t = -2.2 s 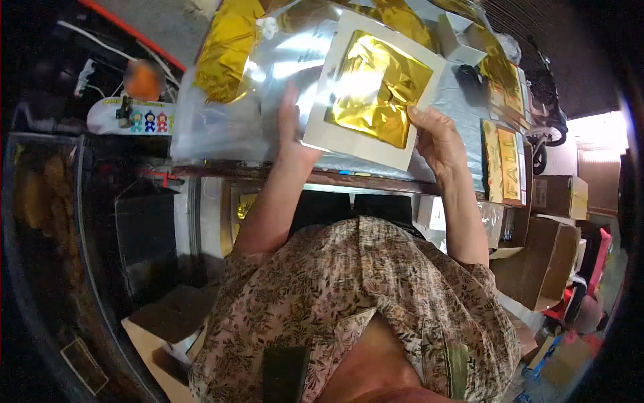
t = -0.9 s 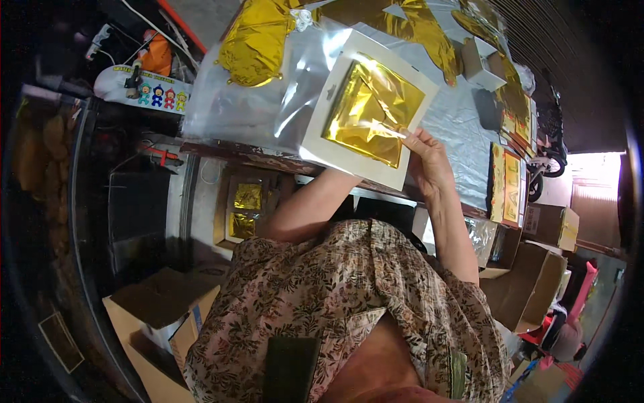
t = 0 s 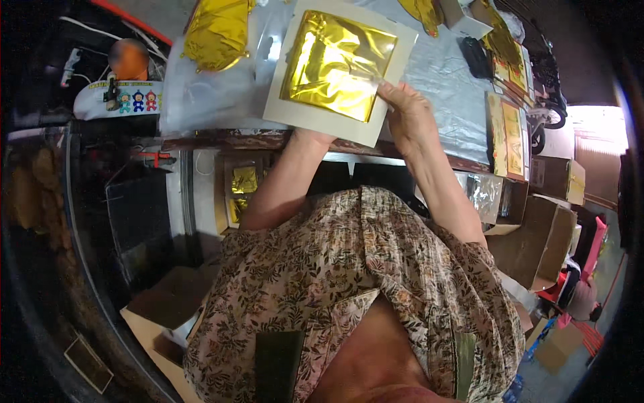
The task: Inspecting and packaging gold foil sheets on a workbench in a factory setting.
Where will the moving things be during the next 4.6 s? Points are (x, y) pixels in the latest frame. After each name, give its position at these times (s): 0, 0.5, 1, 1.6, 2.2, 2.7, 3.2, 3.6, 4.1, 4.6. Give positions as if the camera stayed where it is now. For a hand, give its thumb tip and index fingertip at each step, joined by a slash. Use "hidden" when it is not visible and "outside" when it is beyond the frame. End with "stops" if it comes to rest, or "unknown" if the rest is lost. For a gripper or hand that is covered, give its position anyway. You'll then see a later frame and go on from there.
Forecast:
folded gold foil on card in clear sleeve: (339, 69) (344, 75) (343, 73) (354, 83) (381, 82) (393, 89) (388, 95) (387, 95) (387, 97) (370, 72)
left hand: (311, 63)/(345, 52) (315, 62)/(349, 50) (326, 69)/(364, 68) (273, 54)/(327, 51) (328, 92)/(334, 65) (340, 96)/(332, 49) (333, 92)/(335, 69) (334, 93)/(348, 80) (329, 74)/(344, 78) (322, 55)/(333, 58)
right hand: (378, 82)/(373, 80) (400, 102)/(391, 106) (392, 106)/(388, 113) (409, 104)/(402, 102) (433, 114)/(428, 112) (440, 115)/(436, 112) (442, 123)/(432, 118) (438, 121)/(432, 117) (437, 120)/(430, 114) (430, 100)/(421, 98)

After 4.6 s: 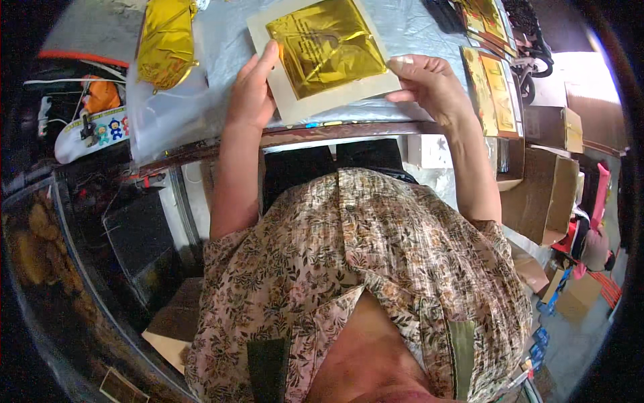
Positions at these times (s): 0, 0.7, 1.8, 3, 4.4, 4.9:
folded gold foil on card in clear sleeve: (324, 48) (326, 54) (334, 74) (307, 63) (302, 61) (318, 23)
left hand: (269, 43)/(284, 42) (284, 54)/(298, 50) (295, 72)/(310, 68) (324, 52)/(297, 32) (326, 12)/(310, 7) outside
right hand: (396, 64)/(386, 64) (382, 61)/(374, 61) (382, 49)/(376, 58) (454, 48)/(458, 48) (381, 57)/(383, 42) (389, 17)/(384, 13)

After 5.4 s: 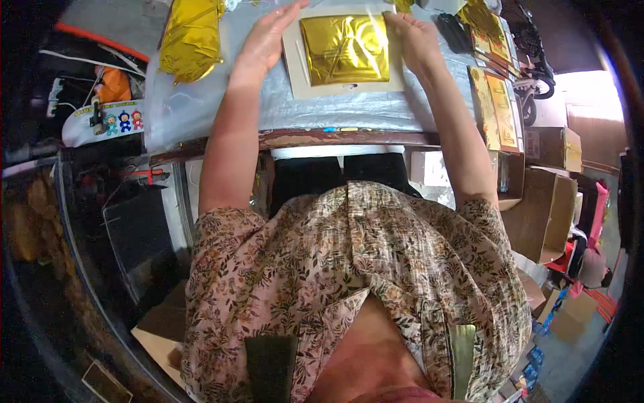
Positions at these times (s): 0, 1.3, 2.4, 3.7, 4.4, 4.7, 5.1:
folded gold foil on card in clear sleeve: (344, 50) (355, 59) (318, 49) (405, 125) (349, 72) (359, 79) (361, 88)
left hand: (291, 5)/(306, 8) (295, 3)/(313, 8) (300, 4)/(314, 5) (306, 5)/(326, 5) (302, 29)/(309, 24) (307, 26)/(312, 21) (306, 25)/(307, 20)
right hand: (386, 15)/(382, 20) (378, 4)/outside outside (418, 34)/(413, 18) (518, 118)/(510, 134) (463, 217)/(456, 213) (444, 204)/(439, 189)

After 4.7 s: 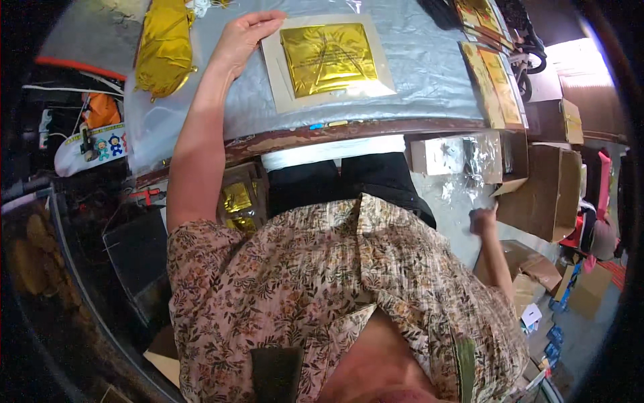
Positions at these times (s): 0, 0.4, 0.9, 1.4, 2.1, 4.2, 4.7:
folded gold foil on card in clear sleeve: (328, 59) (323, 57) (327, 64) (331, 72) (328, 72) (226, 217) (226, 217)
left hand: (275, 21)/(280, 16) (274, 21)/(275, 16) (280, 31)/(275, 27) (275, 38)/(278, 34) (256, 59)/(280, 39) (228, 240)/(227, 239) (260, 227)/(256, 227)
right hand: (471, 201)/(463, 198) (450, 191)/(443, 175) (362, 14)/(361, 4) (361, 26)/(355, 20) (344, 46)/(330, 20) (315, 301)/(281, 313) outside

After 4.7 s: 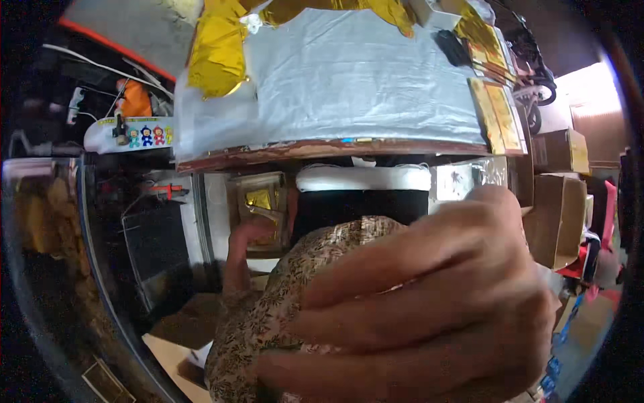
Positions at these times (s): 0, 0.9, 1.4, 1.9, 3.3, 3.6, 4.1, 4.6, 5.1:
gold foil letter A balloon: (337, 5) outside outside outside outside outside outside hidden (386, 18)
left hand: (275, 232)/(270, 232) (379, 19)/(375, 21) (379, 11)/(366, 4) (367, 3)/(366, 7) outside outside unknown
right hand: (397, 377)/(389, 377) (445, 128)/(438, 118) (399, 5)/outside (388, 2)/outside outside (329, 3)/outside (325, 7)/outside outside (402, 65)/(389, 41)

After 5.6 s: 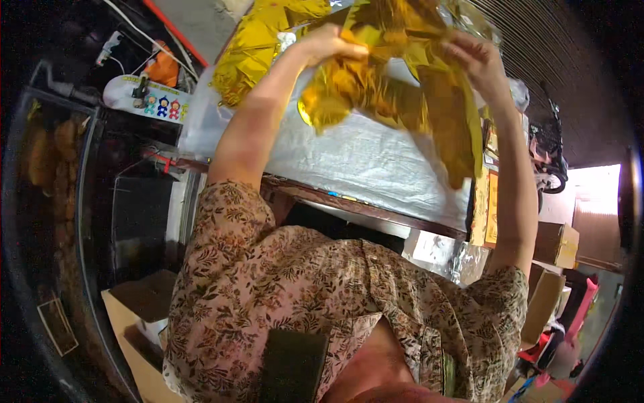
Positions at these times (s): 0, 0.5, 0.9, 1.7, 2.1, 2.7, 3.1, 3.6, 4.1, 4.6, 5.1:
gold foil letter A balloon: (397, 65) (333, 84) (316, 130) (340, 116) (316, 101) stops
long gold foil letter balloon: (247, 55) (247, 55) (247, 55) (247, 55) (247, 55) (247, 55) (262, 68) (262, 71) (258, 57) (256, 64) (257, 64)
left hand: (373, 51)/(371, 47) (325, 90)/(351, 92) (302, 119)/(331, 106) (334, 124)/(334, 95) (312, 64)/(308, 50) (307, 32)/(302, 17) (243, 70)/(243, 63) (245, 85)/(246, 83) (244, 76)/(244, 64) (242, 97)/(242, 89) (243, 80)/(243, 81)
right hand: (449, 49)/(443, 42) (436, 157)/(424, 146) (398, 152)/(385, 126) (457, 79)/(457, 59) (359, 124)/(361, 97) (366, 127)/(371, 101) (325, 97)/(326, 73) (307, 81)/(306, 62) (259, 72)/(263, 71) (261, 63)/(275, 74) (263, 55)/(273, 71)

